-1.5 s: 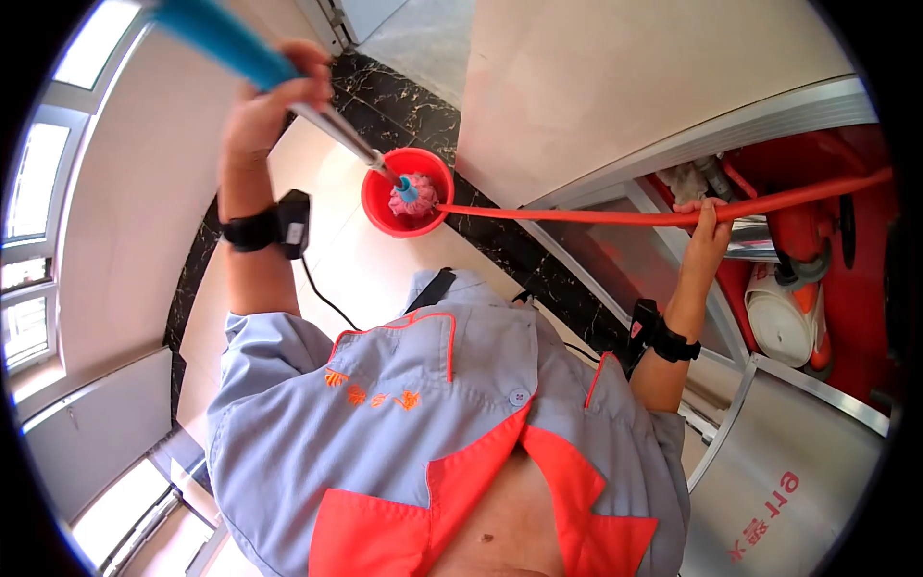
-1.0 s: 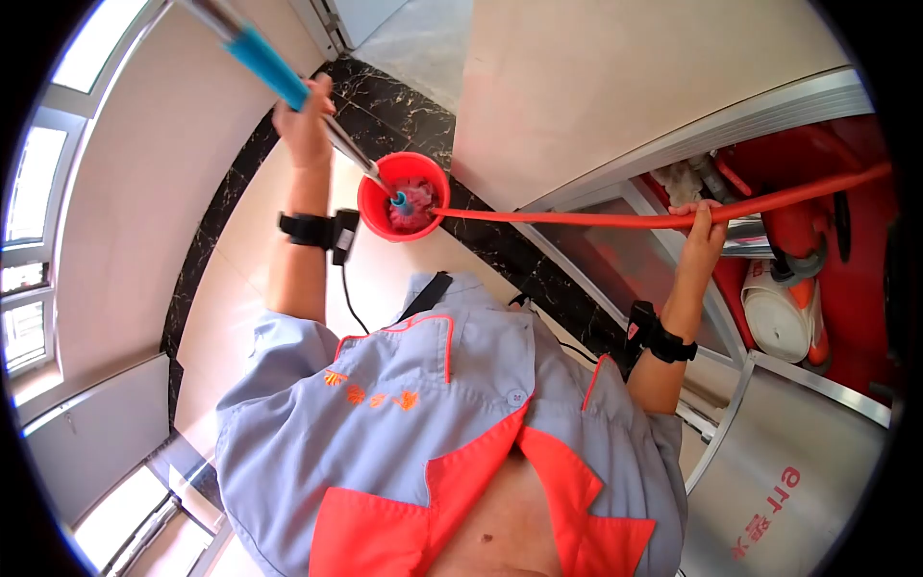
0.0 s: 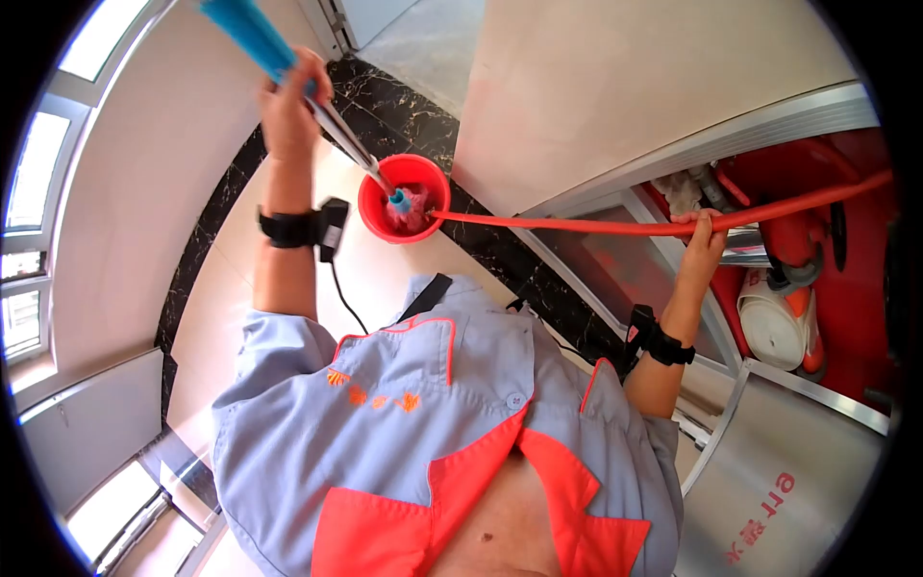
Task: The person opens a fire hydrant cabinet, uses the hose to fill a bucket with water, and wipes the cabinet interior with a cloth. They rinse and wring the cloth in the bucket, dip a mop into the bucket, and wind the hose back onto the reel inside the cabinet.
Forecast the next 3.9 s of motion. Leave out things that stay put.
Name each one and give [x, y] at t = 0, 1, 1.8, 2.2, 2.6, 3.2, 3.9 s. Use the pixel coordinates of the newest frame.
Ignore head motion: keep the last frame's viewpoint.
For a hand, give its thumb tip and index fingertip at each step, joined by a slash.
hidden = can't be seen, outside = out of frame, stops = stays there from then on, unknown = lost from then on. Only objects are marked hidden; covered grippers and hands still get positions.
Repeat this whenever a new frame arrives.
mop with blue-gripped metal handle: [312, 100] [252, 109] [297, 110] [255, 128] [341, 143] [287, 126] [257, 132]
left hand: [304, 59]/[312, 59] [182, 75]/[232, 44] [289, 68]/[293, 75] [171, 118]/[241, 42] [351, 113]/[345, 119] [244, 75]/[263, 54] [149, 146]/[230, 92]

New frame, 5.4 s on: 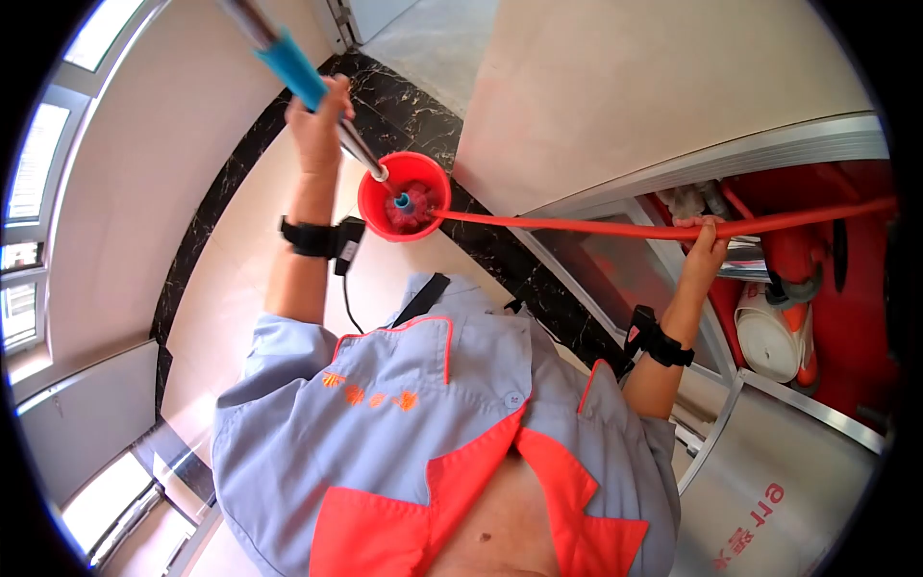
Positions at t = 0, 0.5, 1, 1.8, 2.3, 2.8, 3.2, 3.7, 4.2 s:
mop with blue-gripped metal handle: [332, 118] [327, 112] [340, 114] [375, 130] [348, 123] [381, 139] [370, 143] [317, 161] [285, 184]
red hose: [663, 232] [661, 232] [662, 233] [659, 233] [660, 234] [658, 235] [658, 235] [652, 235] [645, 209]
left hand: [338, 80]/[337, 85] [312, 69]/[332, 55] [351, 76]/[345, 81] [396, 105]/[391, 108] [354, 114]/[388, 107] [403, 130]/[399, 128] [388, 130]/[385, 127] [323, 142]/[325, 144] [287, 168]/[294, 170]
right hand: [707, 220]/[705, 216] [707, 219]/[704, 216] [708, 220]/[705, 216] [708, 220]/[705, 217] [707, 219]/[705, 217] [705, 222]/[703, 219] [693, 224]/[690, 221] [603, 229]/[602, 228] [588, 204]/[587, 205]

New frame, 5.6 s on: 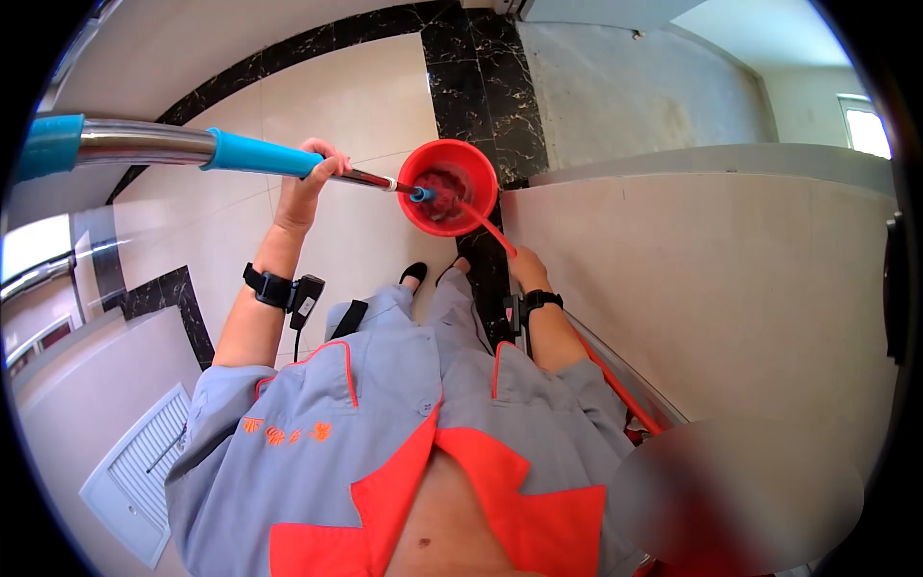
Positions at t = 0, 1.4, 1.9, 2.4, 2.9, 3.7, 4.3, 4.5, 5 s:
mop with blue-gripped metal handle: [314, 167] [324, 167] [342, 159] [428, 105] [441, 107] [380, 150] [343, 271] [336, 267] [344, 201]
red hose: [598, 364] [609, 369] [619, 388] [611, 393] stops
left hand: [339, 157]/[333, 161] [351, 159]/[344, 161] [370, 155]/[365, 154] [467, 103]/[454, 97] [479, 106]/[465, 112] [409, 150]/[401, 157] [373, 275]/[363, 266] [366, 274]/[357, 262] [372, 198]/[367, 200]
right hand: [514, 258]/[515, 256] [509, 243]/[511, 241] [517, 241]/[517, 241] [493, 268]/[496, 263] [490, 254]/[492, 248] [508, 253]/[509, 251] [494, 243]/[494, 240] [499, 246]/[504, 242] [499, 269]/[502, 265]

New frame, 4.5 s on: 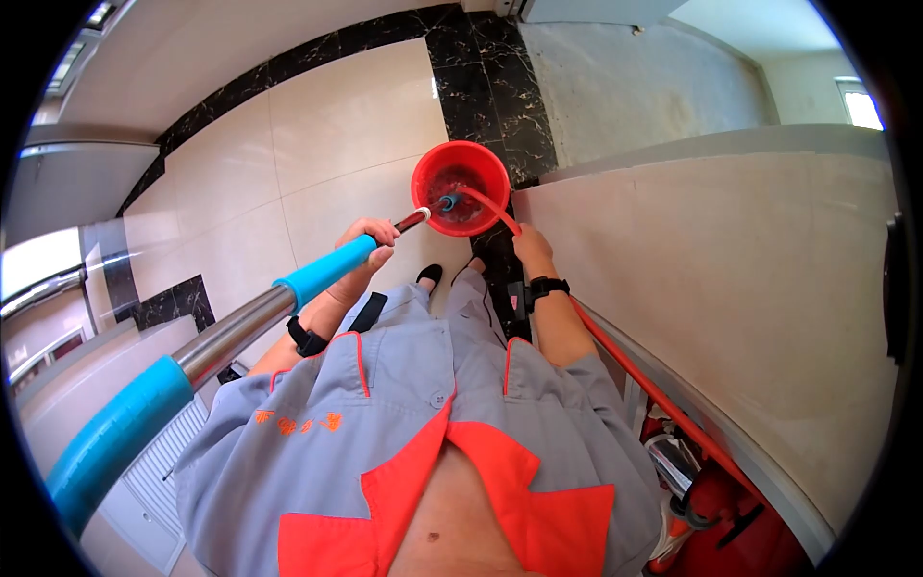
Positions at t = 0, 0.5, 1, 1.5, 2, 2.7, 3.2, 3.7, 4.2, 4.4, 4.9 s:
mop with blue-gripped metal handle: [363, 245] [370, 184] [427, 140] [414, 147] [421, 154] [423, 151] [450, 154] [444, 153] [427, 170] stops
left hand: [393, 250]/[383, 242] [397, 180]/[391, 183] [458, 140]/[447, 142] [445, 147]/[435, 152] [453, 155]/[442, 159] [456, 149]/[443, 153] [487, 159]/[468, 161] [475, 158]/[464, 160] [458, 173]/[446, 174] [467, 178]/[456, 177] [457, 172]/[446, 173]
right hand: [516, 236]/[520, 232] [517, 258]/[519, 255] [507, 252]/[510, 245] [530, 239]/[529, 238] [525, 235]/[526, 233] [523, 251]/[522, 249] [496, 250]/[498, 243] [512, 269]/[512, 267] [534, 218]/[534, 216] [521, 215]/[523, 210] [532, 236]/[532, 234]

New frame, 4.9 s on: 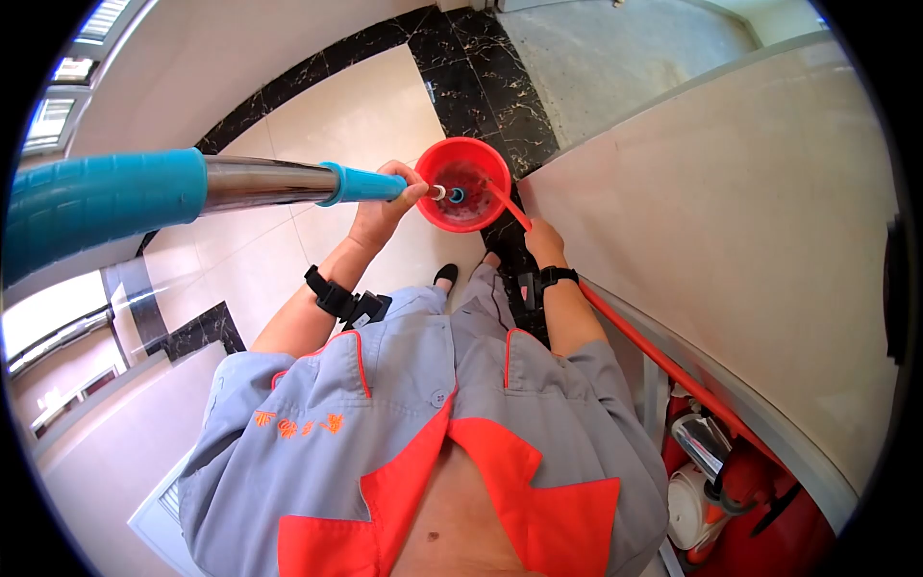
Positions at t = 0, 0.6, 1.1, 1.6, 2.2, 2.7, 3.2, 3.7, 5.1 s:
mop with blue-gripped metal handle: [394, 186] [393, 187] [389, 187] [393, 190] [390, 194] [388, 185] [295, 178] [405, 133] [411, 125]
red hose: [655, 353] [652, 357] [650, 351] [653, 350] [650, 354] [648, 350] [661, 366] [680, 363] [680, 363]
left hand: [424, 185]/[415, 187] [425, 184]/[416, 186] [417, 185]/[409, 187] [422, 189]/[413, 189] [420, 193]/[412, 194] [417, 180]/[411, 182] [312, 136]/[315, 138] [435, 133]/[429, 126] [440, 121]/[431, 127]
right hand: [530, 230]/[531, 228] [497, 243]/[497, 238] [529, 241]/[529, 241] [513, 220]/[514, 212] [520, 238]/[521, 236] [525, 271]/[525, 269] [532, 312]/[540, 302] [538, 354]/[546, 344] [555, 382]/[557, 376]

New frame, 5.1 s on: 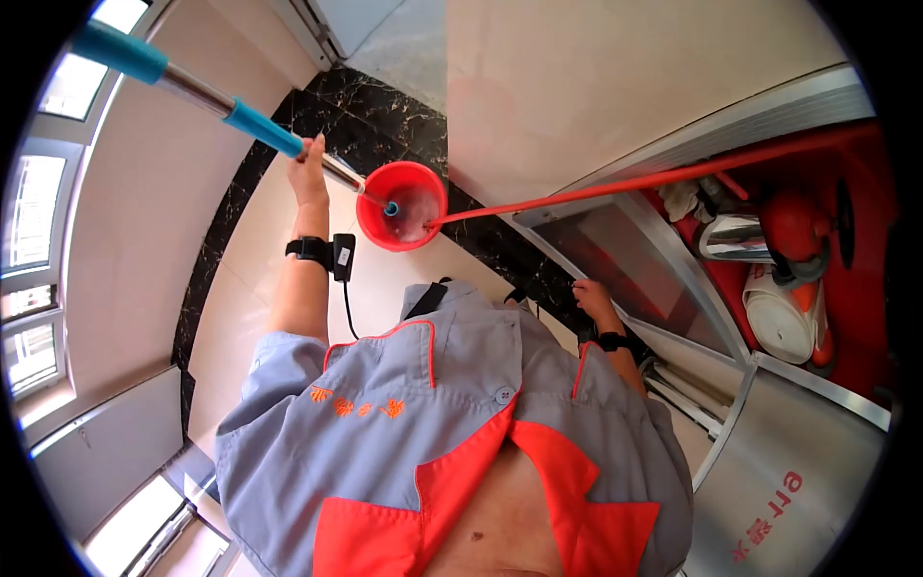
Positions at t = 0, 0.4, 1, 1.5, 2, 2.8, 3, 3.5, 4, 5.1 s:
mop with blue-gripped metal handle: [300, 150] [244, 104] [318, 147] [235, 92] [332, 145] [283, 101] [340, 141] [275, 115] [312, 125] [313, 120]
left hand: [317, 134]/[315, 143] [240, 62]/[243, 81] [335, 132]/[330, 142] [225, 37]/[223, 69] [357, 134]/[349, 142] [302, 75]/[296, 91] [367, 140]/[360, 144] [283, 84]/[280, 106] [341, 127]/[338, 131] [344, 122]/[339, 125]

